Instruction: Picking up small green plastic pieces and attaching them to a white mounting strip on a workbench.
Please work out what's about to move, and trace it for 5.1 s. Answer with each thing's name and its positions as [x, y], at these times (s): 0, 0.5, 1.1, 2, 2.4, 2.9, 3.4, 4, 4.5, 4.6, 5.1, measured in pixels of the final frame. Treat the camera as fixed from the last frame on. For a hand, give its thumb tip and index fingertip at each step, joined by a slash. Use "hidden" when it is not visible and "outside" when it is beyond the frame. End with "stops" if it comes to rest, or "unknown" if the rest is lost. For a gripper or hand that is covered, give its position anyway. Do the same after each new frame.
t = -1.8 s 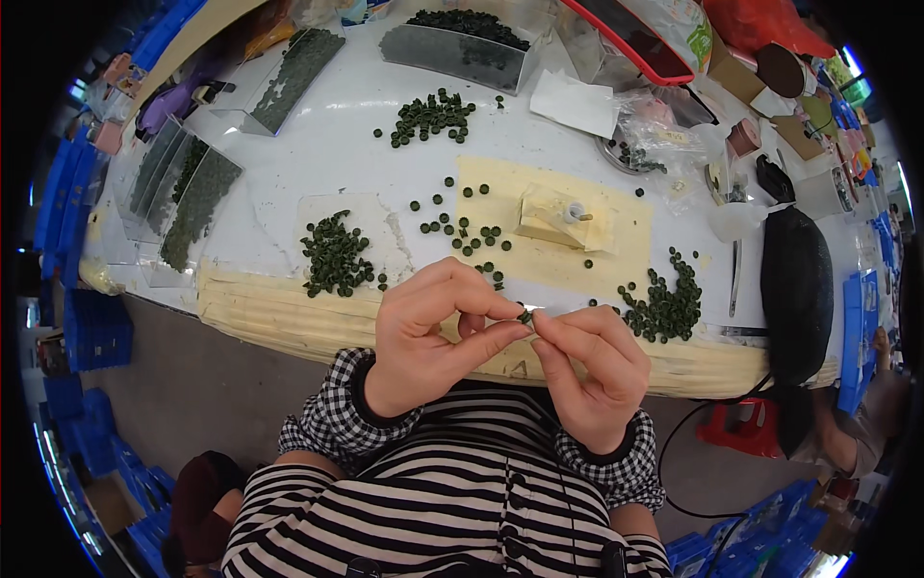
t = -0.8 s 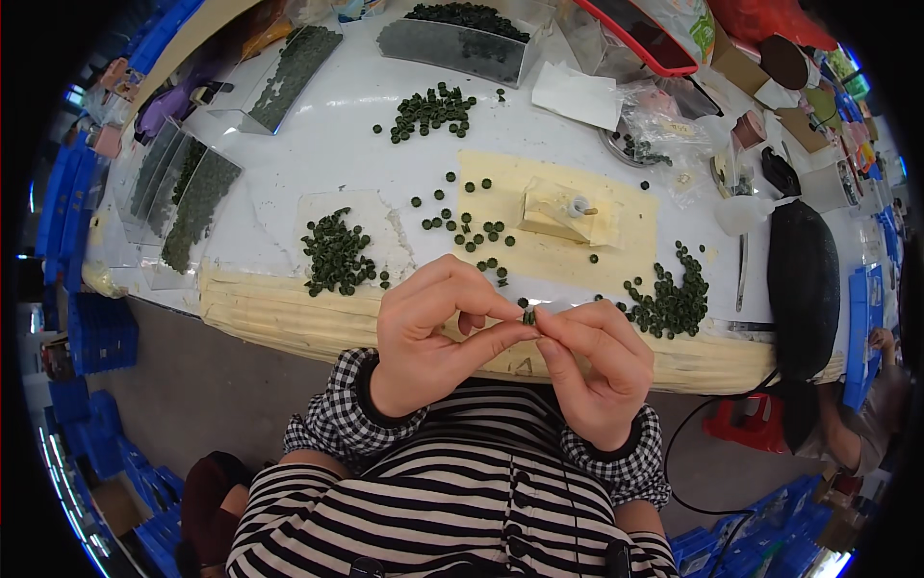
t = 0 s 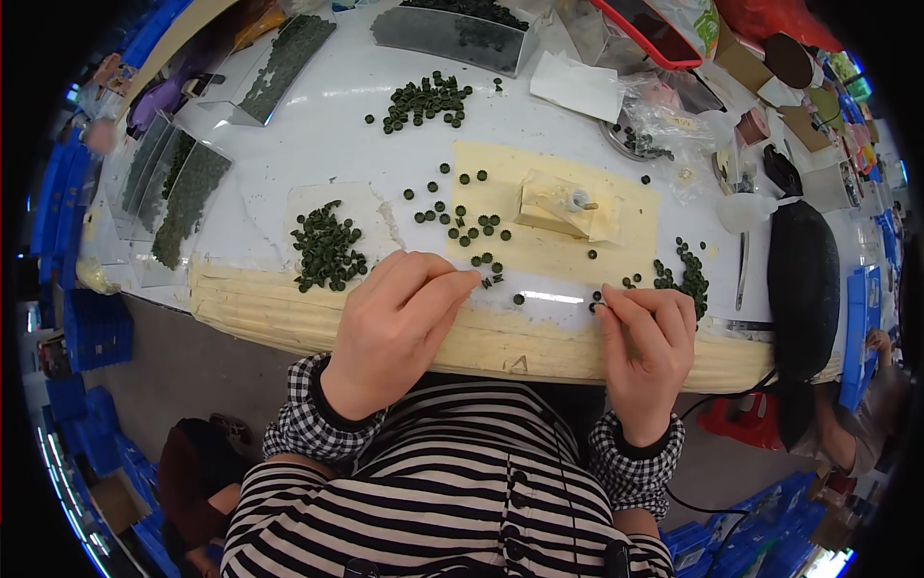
small green plastic wheel half: hidden hidden [450, 285] [452, 297] [488, 296] [538, 294] [547, 294] [548, 299] [545, 296] [549, 298] [551, 303]
small green plastic disc: hidden hidden hidden [587, 295] [585, 297] [581, 300] [568, 293] [555, 297] [549, 296] [553, 298] [556, 303]
left hand: [459, 297]/[470, 278] [481, 293]/[485, 278] [438, 288]/[445, 266] [452, 310]/[455, 287] [456, 287]/[469, 271] [528, 300]/[547, 274] [530, 302]/[550, 272] [530, 309]/[546, 285] [528, 315]/[540, 282] [530, 316]/[541, 285] [534, 322]/[544, 296]
right hand: [606, 310]/[614, 292] [531, 323]/[533, 300] [531, 316]/[519, 288] [597, 308]/[604, 293] [580, 311]/[585, 293] [585, 301]/[583, 296] [573, 297]/[571, 290] [554, 303]/[568, 290] [553, 326]/[558, 295] [556, 331]/[560, 294] [558, 334]/[562, 298]

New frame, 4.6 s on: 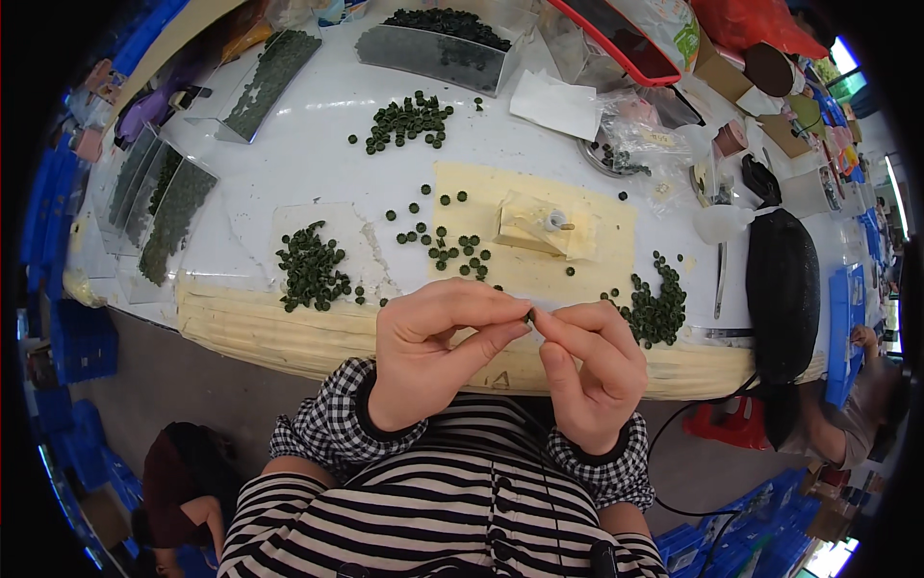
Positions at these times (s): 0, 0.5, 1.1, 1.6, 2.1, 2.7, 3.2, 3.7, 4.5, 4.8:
small green plastic wheel half: [528, 315] [531, 320] [530, 331] [532, 330] [534, 328] [527, 336] [528, 337] [528, 336] stops
small green plastic disc: [533, 315] [535, 320] [534, 331] [536, 330] [538, 328] [531, 335] [532, 336] [532, 336] stops
left hand: [511, 333]/[521, 303] [515, 338]/[524, 314] [513, 341]/[524, 322] [514, 342]/[525, 318] [517, 342]/[527, 317] [509, 344]/[520, 325] [510, 345]/[521, 326] [512, 342]/[521, 325] [510, 339]/[521, 319] [513, 339]/[522, 317]
right hand: [536, 346]/[539, 312] [538, 350]/[541, 316] [532, 361]/[539, 328] [533, 358]/[540, 325] [535, 359]/[542, 325] [523, 366]/[531, 332] [523, 366]/[529, 336] unknown

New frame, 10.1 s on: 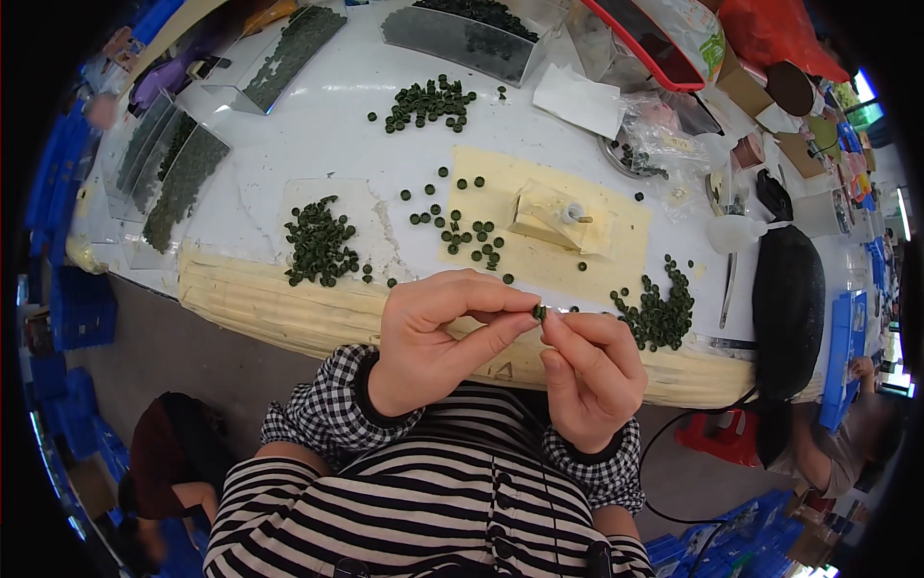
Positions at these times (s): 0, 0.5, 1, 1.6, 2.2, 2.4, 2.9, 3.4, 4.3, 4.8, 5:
small green plastic wheel half: [537, 312] [535, 316] [535, 320] [536, 319] [536, 315] [535, 314] [496, 286] [492, 288] [497, 286] [504, 288] [506, 293]
small green plastic disc: [541, 312] [539, 316] [538, 320] [539, 319] [540, 315] [539, 314] [498, 286] [494, 288] [498, 286] [507, 289] [509, 293]
thin glue applicator needle: [583, 218] [583, 218] [583, 218] [583, 218] [583, 218] [583, 218] [583, 218] [597, 291] [566, 287] [585, 215] [579, 219]
left hand: [519, 322]/[530, 300] [518, 323]/[528, 302] [518, 330]/[529, 308] [516, 328]/[530, 309] [518, 323]/[529, 301] [511, 324]/[526, 300] [470, 289]/[495, 270] [466, 291]/[492, 272] [475, 285]/[498, 272] [489, 303]/[498, 272] [489, 308]/[500, 277]
right hand: [535, 348]/[547, 313] [531, 351]/[541, 312] [531, 351]/[536, 316] [532, 353]/[540, 316] [534, 350]/[542, 312] [532, 349]/[539, 311] [593, 255]/[613, 221] [589, 295]/[606, 277] [563, 284]/[567, 273] [599, 221]/[608, 205] [591, 229]/[603, 197]

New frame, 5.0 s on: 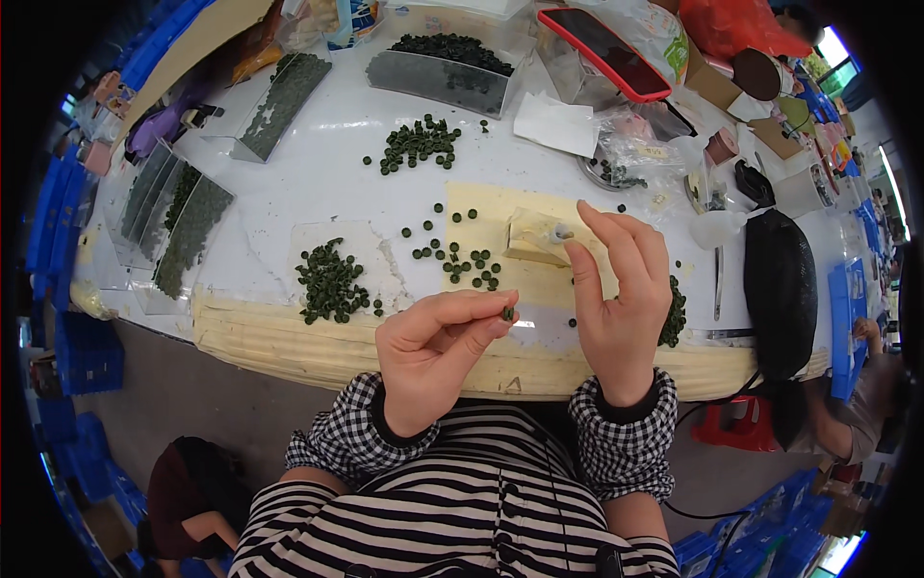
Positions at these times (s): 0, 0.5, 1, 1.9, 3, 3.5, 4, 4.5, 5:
small green plastic wheel half: [508, 314] [517, 317] [519, 322] [528, 327] [529, 327] [529, 326] [528, 325] hidden hidden
small green plastic disc: [511, 314] [521, 316] [523, 322] [532, 327] [533, 326] [533, 325] [532, 324] hidden hidden
left hand: [495, 329]/[501, 300] [500, 331]/[510, 304] [504, 334]/[514, 307] [510, 337]/[523, 316] unknown
right hand: [580, 247]/[586, 216] [528, 356]/[527, 316] [528, 354]/[529, 317] [533, 355]/[533, 324] [533, 358]/[533, 323] [532, 356]/[533, 321] [533, 357]/[538, 323] outside outside

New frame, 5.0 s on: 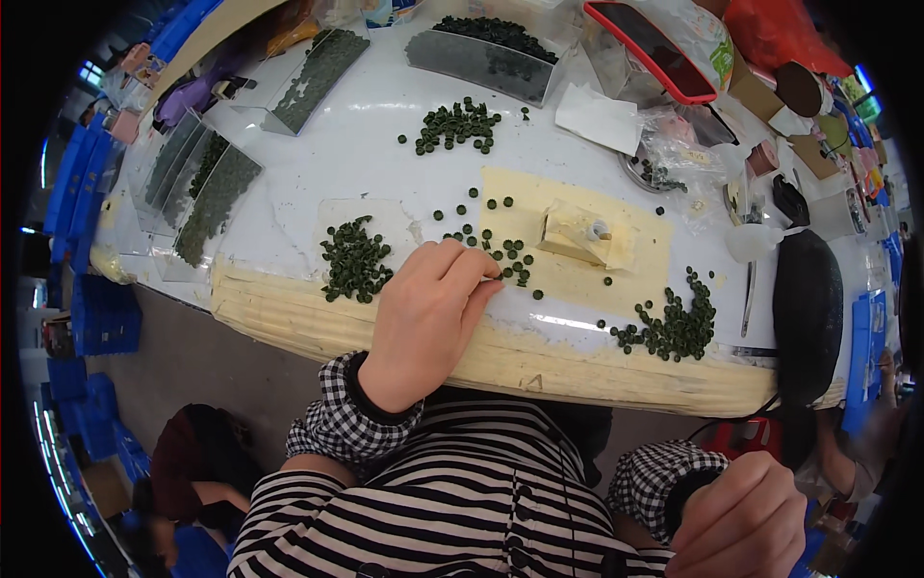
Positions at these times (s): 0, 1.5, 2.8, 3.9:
small green plastic wheel half: hidden hidden [556, 293] [562, 315]
left hand: [492, 289]/[488, 275] [461, 323]/[462, 312] [533, 300]/[559, 278] [548, 326]/[561, 300]
right hand: outside [609, 337]/[616, 321] [592, 333]/[591, 309] [585, 332]/[596, 314]

